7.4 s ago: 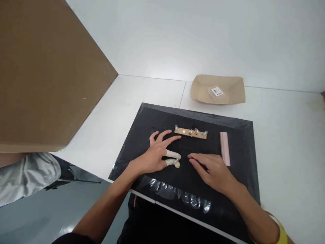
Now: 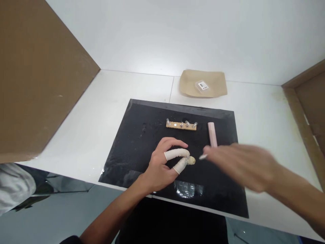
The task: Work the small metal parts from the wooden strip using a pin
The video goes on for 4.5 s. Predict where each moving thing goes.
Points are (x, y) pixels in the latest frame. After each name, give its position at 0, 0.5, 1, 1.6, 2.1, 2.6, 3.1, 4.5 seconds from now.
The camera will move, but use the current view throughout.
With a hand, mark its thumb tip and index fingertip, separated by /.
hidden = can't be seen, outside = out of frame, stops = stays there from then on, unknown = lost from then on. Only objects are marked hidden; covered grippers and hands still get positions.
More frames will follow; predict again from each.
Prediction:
small metal pin: (203, 157) (214, 147) (206, 146) (201, 149) stops
small shiny metallic nail tip: (188, 159) (177, 136) (176, 124) stops
small shiny metallic nail tip: (181, 125) (181, 125) (181, 125) (181, 125) (181, 125) (182, 125) (182, 124) (179, 141)
left hand: (185, 156)/(190, 156) (173, 134)/(175, 133) (172, 125)/(176, 124) (174, 125)/(176, 120) (177, 132)/(175, 115) (176, 128)/(180, 124) (175, 127)/(181, 127) (182, 146)/(177, 141)
right hand: (234, 141)/(231, 128) (216, 144)/(213, 142) (207, 149)/(204, 147) (203, 153)/(201, 150) stops

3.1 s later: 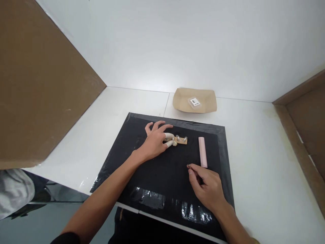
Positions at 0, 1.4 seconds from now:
small shiny metallic nail tip: (174, 138) (170, 155)
left hand: (167, 141)/(173, 141) (172, 161)/(168, 155)

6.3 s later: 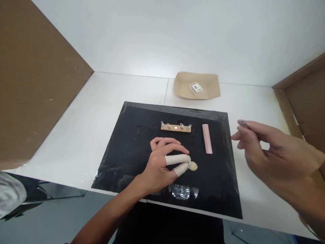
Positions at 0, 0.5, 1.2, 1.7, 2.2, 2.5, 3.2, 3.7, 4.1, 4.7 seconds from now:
small metal pin: (243, 124) (202, 147) (211, 128) (207, 131) (211, 130) (208, 132) (199, 135) (186, 148) hidden hidden
small shiny metallic nail tip: (189, 163) (187, 159) (179, 128) (176, 128) (176, 127) (176, 127) (176, 127) (176, 127) (176, 127) hidden
left hand: (189, 161)/(192, 163) (185, 157)/(187, 158) (176, 128)/(178, 129) (174, 128)/(177, 122) (175, 131)/(175, 121) (172, 128)/(175, 122) (176, 130)/(179, 121) (174, 137)/(177, 126) (175, 134)/(176, 124) (177, 130)/(179, 128)
right hand: (219, 156)/(213, 143) (213, 144)/(213, 133) (211, 129)/(209, 127) (207, 132)/(205, 131) (213, 132)/(210, 130) (209, 134)/(206, 132) (202, 139)/(198, 136) (189, 149)/(187, 148) (183, 150)/(180, 151) (183, 149)/(181, 150)

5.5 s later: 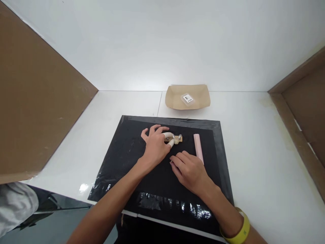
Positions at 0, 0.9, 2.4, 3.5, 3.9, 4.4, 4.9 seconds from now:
small metal pin: hidden hidden hidden hidden (174, 160) outside (133, 232)
small shiny metallic nail tip: (174, 137) (175, 136) (177, 137) (147, 152) stops
left hand: (170, 140)/(172, 140) (170, 140)/(175, 139) (173, 139)/(176, 140) (146, 153)/(147, 152) (113, 171)/(130, 145) (86, 168)/(147, 139) (84, 182)/(132, 174)
right hand: (173, 160)/(172, 162) (173, 160)/(171, 161) (173, 160)/(171, 161) (172, 163)/(169, 161) (175, 162)/(170, 160) outside (128, 236)/(130, 231)

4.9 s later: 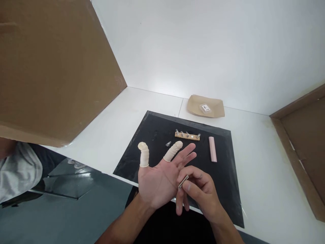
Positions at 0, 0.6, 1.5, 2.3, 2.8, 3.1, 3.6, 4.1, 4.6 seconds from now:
small metal pin: (183, 181) (199, 173) (195, 166) (190, 160) (184, 161) (185, 160) (186, 161) stops
left hand: (141, 146)/(182, 144) (150, 140)/(176, 141) (165, 145)/(167, 139) (168, 145)/(171, 141) (169, 146)/(173, 143) (169, 146)/(172, 145) (170, 148)/(172, 143) (172, 146)/(172, 145) (170, 147)/(173, 145)
right hand: (182, 181)/(178, 183) (198, 170)/(193, 174) (197, 166)/(195, 165) (191, 159)/(186, 159) (185, 160)/(180, 161) (186, 159)/(182, 161) stops

